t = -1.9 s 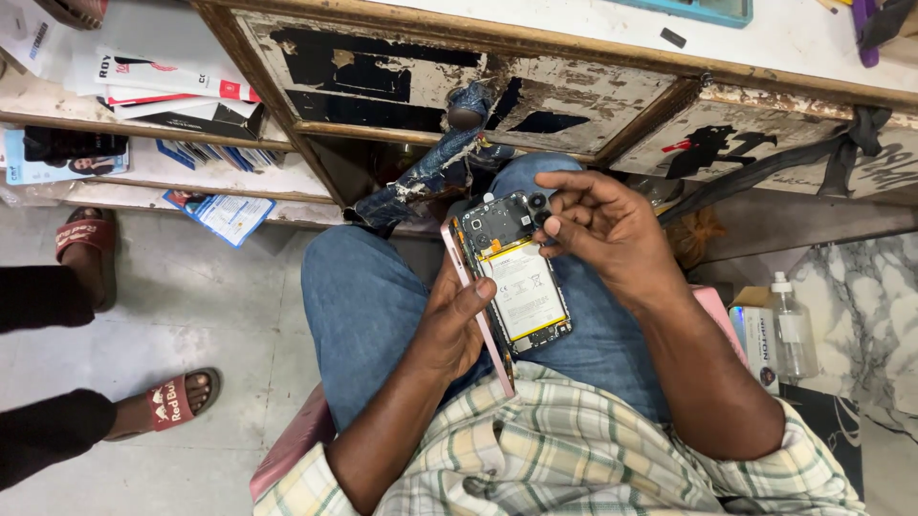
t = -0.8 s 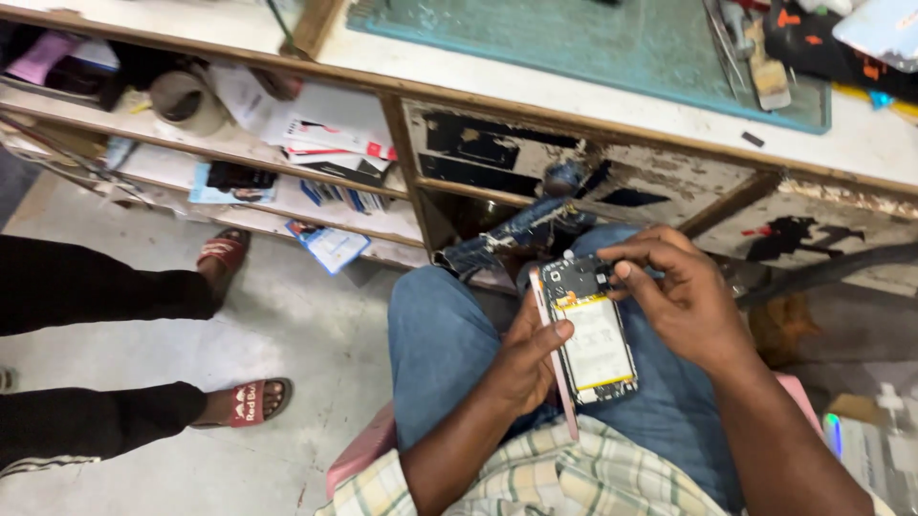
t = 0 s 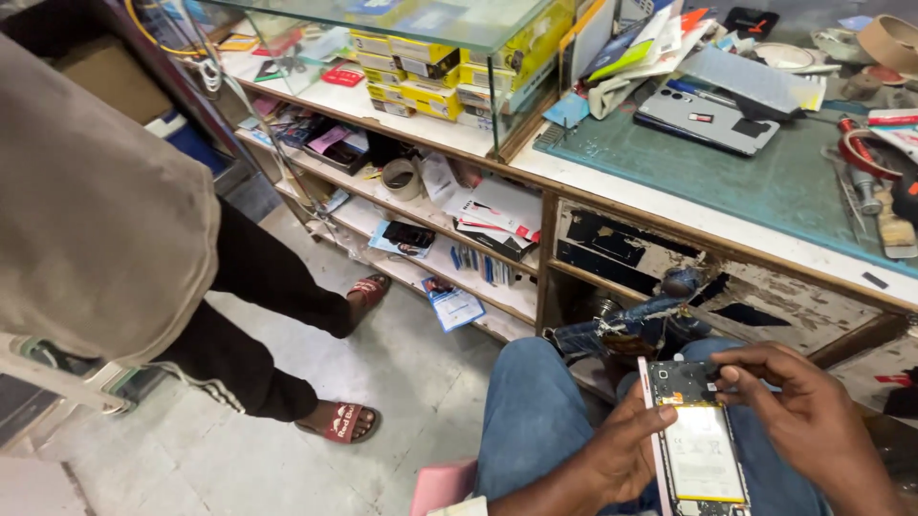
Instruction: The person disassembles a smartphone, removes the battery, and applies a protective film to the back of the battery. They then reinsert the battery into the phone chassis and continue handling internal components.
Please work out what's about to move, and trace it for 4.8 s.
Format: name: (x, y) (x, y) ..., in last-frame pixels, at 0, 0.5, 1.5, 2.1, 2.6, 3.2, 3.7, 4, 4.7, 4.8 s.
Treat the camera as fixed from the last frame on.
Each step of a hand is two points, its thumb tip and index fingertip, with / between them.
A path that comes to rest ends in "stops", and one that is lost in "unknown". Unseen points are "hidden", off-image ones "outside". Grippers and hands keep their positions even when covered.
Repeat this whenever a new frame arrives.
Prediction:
opened smartphone with pink back cover: (697, 441) (693, 426) (697, 431) (698, 428) (699, 424) stops
small black camera lens cover: (721, 378) (719, 361) (749, 359) stops
left hand: (669, 407)/(678, 381) (668, 391)/(678, 366) (671, 398)/(683, 367) (672, 396)/(683, 365) stops
right hand: (734, 377)/(717, 360) (729, 362)/(715, 344) (768, 355)/(753, 337) (771, 357)/(756, 340) (770, 358)/(753, 342) (764, 361)/(748, 347) (762, 361)/(748, 347) stops

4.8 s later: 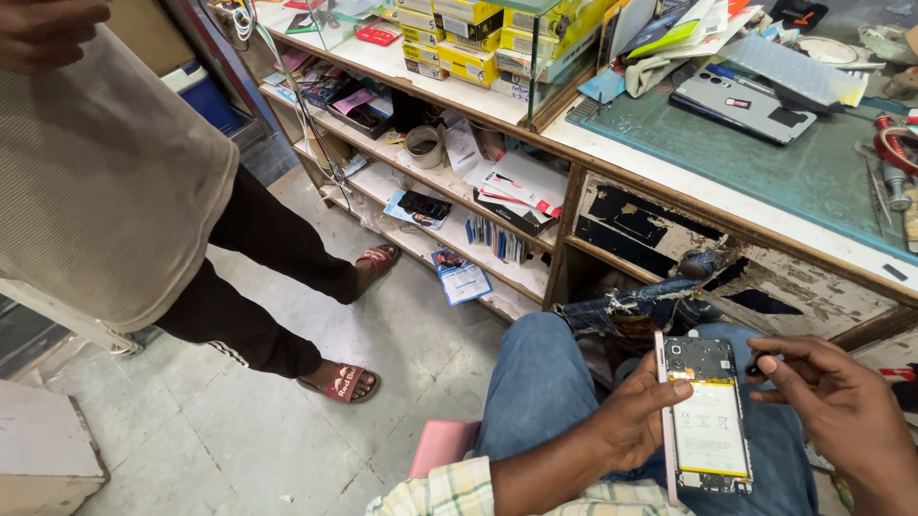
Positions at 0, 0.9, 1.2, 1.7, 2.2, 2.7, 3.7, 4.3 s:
right hand: (769, 363)/(754, 349) (769, 371)/(761, 350) (769, 372)/(756, 352) (767, 372)/(752, 352) (756, 383)/(750, 351) (751, 389)/(745, 352) stops

